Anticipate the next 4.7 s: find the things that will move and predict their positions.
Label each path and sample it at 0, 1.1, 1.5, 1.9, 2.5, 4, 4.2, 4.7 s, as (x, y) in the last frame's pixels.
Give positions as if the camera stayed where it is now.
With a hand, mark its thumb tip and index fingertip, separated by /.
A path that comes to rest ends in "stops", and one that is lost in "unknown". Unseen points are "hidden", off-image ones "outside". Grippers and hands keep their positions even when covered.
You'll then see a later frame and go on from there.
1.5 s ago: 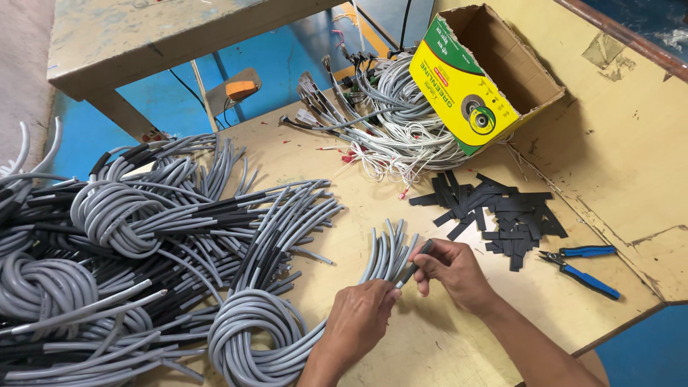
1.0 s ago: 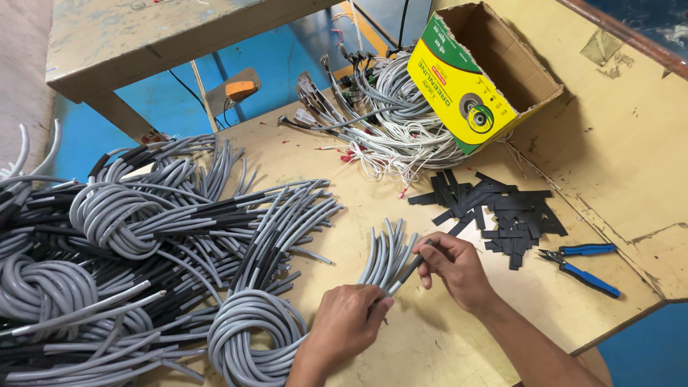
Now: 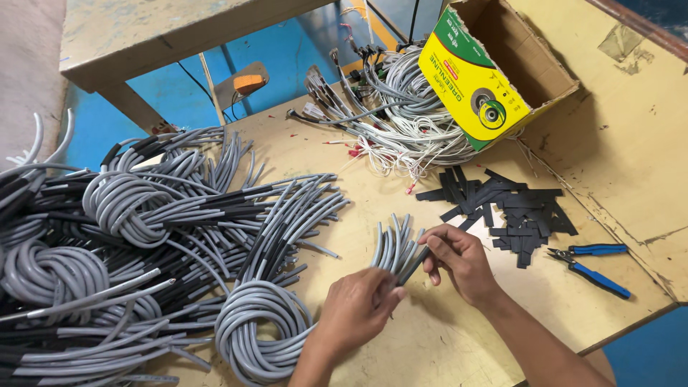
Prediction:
black heat-shrink sleeve: (412, 266) (379, 312) (344, 339) (341, 351) hidden hidden hidden hidden
black heat-shrink sleeve: (454, 212) (454, 212) (454, 212) (454, 212) (450, 214) (414, 252) (422, 258) (422, 256)
left hand: (397, 295)/(386, 294) (385, 318)/(372, 320) (344, 342)/(332, 332) (345, 351)/(329, 337) (391, 280)/(386, 279) (401, 268)/(398, 271) (400, 266)/(401, 268) (407, 272)/(403, 265)
right hand: (434, 241)/(423, 245) (444, 243)/(436, 246) (449, 239)/(441, 243) (444, 244)/(439, 251) (446, 222)/(455, 215) (415, 270)/(407, 253) (413, 272)/(409, 261) (416, 267)/(411, 258)

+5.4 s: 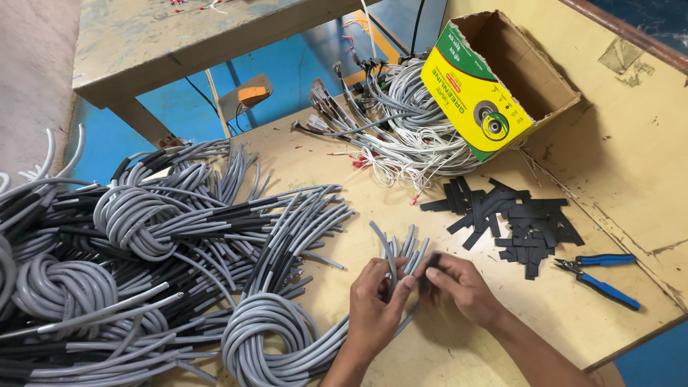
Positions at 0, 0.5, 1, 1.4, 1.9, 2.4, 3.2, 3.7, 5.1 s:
left hand: (410, 278)/(404, 264) (411, 285)/(408, 273) (413, 283)/(403, 283) (412, 281)/(407, 278) (413, 283)/(405, 278) (406, 280)/(409, 274) (406, 284)/(413, 282) stops
right hand: (430, 272)/(420, 281) (427, 271)/(427, 276) (421, 282)/(417, 267) (422, 280)/(416, 271) (423, 278)/(416, 269) (432, 268)/(423, 263) (426, 282)/(418, 273) stops

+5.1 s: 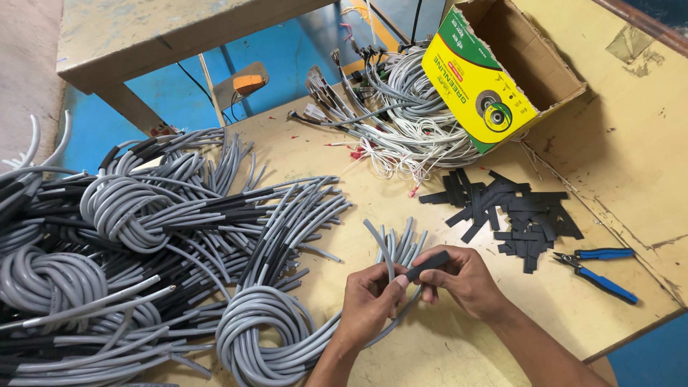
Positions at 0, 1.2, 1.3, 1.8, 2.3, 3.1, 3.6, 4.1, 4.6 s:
black heat-shrink sleeve: (428, 266) (428, 264) (426, 262) (422, 277) (413, 278) (412, 276) (410, 275) (414, 275) (417, 276)
left hand: (404, 279)/(410, 278) (410, 278)/(405, 271) (410, 277)/(404, 270) (412, 280)/(413, 268) (419, 287)/(420, 273) (415, 289)/(414, 274) (412, 282)/(409, 266) (415, 282)/(414, 268) (417, 290)/(418, 270)
right hand: (425, 275)/(417, 266) (425, 271)/(417, 264) (429, 266)/(418, 263) (416, 287)/(403, 270) (417, 286)/(400, 274) (422, 275)/(416, 292) (424, 277)/(421, 276) (427, 273)/(420, 276) (428, 277)/(430, 278)

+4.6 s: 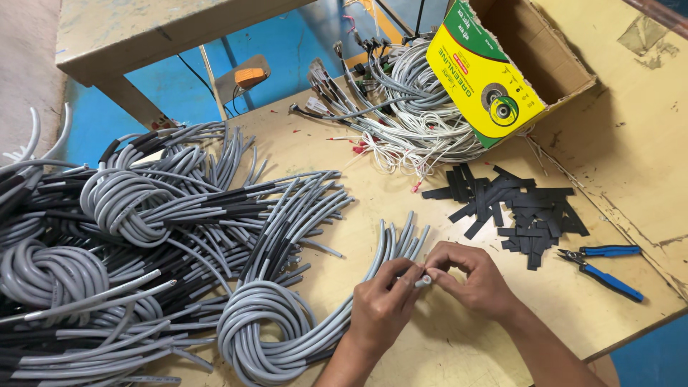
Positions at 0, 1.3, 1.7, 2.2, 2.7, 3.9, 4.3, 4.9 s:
black heat-shrink sleeve: (419, 272) (421, 271) (421, 271) (415, 272) (401, 267) (412, 274) (426, 262) (421, 258)
left hand: (419, 286)/(420, 266) (417, 286)/(421, 264) (417, 287)/(421, 265) (413, 285)/(421, 265) (413, 286)/(419, 264) (412, 277)/(411, 269) (404, 267)/(399, 266) (403, 264)/(403, 263)
right hand: (431, 273)/(432, 274) (430, 275)/(433, 272) (428, 276)/(432, 274) (430, 278)/(431, 273) (430, 273)/(435, 271) (412, 284)/(410, 282) (423, 267)/(421, 262) (445, 247)/(428, 253)

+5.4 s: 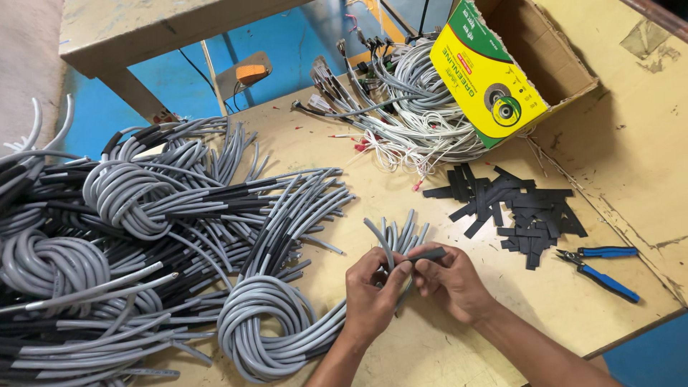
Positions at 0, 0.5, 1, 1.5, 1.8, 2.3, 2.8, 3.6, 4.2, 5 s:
black heat-shrink sleeve: (426, 255) (447, 241) (471, 230) (472, 227) (477, 229) (484, 231) (485, 230) (486, 231) (477, 232) (445, 243)
left hand: (407, 264)/(404, 264) (401, 270)/(397, 238) (424, 280)/(434, 249) (426, 279)/(434, 249) (418, 282)/(435, 247) (416, 283)/(438, 245) (418, 282)/(441, 246) (417, 283)/(441, 246) (417, 283)/(438, 248) (422, 273)/(412, 237)
right hand: (422, 262)/(411, 257) (442, 245)/(438, 245) (468, 231)/(458, 235) (470, 231)/(461, 234) (466, 235)/(463, 232) (474, 238)/(473, 235) (479, 234)/(477, 234) (481, 235)/(476, 236) (468, 242)/(464, 237) (443, 246)/(436, 248)

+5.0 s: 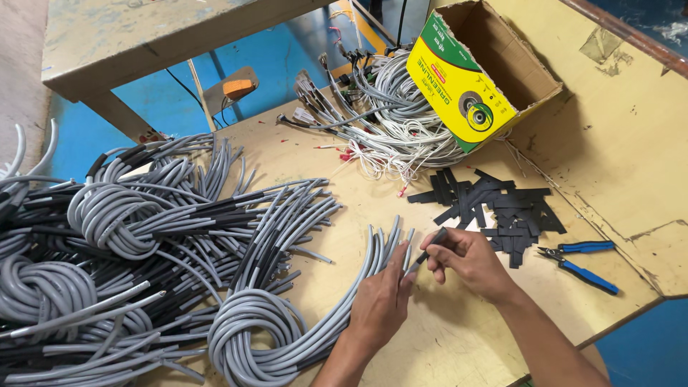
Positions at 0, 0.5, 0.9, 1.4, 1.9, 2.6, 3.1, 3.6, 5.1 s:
black heat-shrink sleeve: (432, 246) (436, 243) (416, 263) (419, 263) (411, 277) (362, 326) (357, 324) (357, 324) (367, 319)
left hand: (412, 277)/(401, 242) (402, 286)/(393, 290) (402, 289)/(393, 294) (412, 282)/(408, 261) (412, 287)/(403, 292) (359, 332)/(345, 325) outside/(441, 386) outside (367, 326)/(362, 322)
right hand: (431, 249)/(424, 251) (438, 241)/(430, 245) (415, 266)/(409, 269) (431, 244)/(422, 249) (442, 236)/(433, 241) (443, 231)/(434, 236) (422, 235)/(419, 239) (417, 236)/(416, 241) (433, 249)/(432, 249)

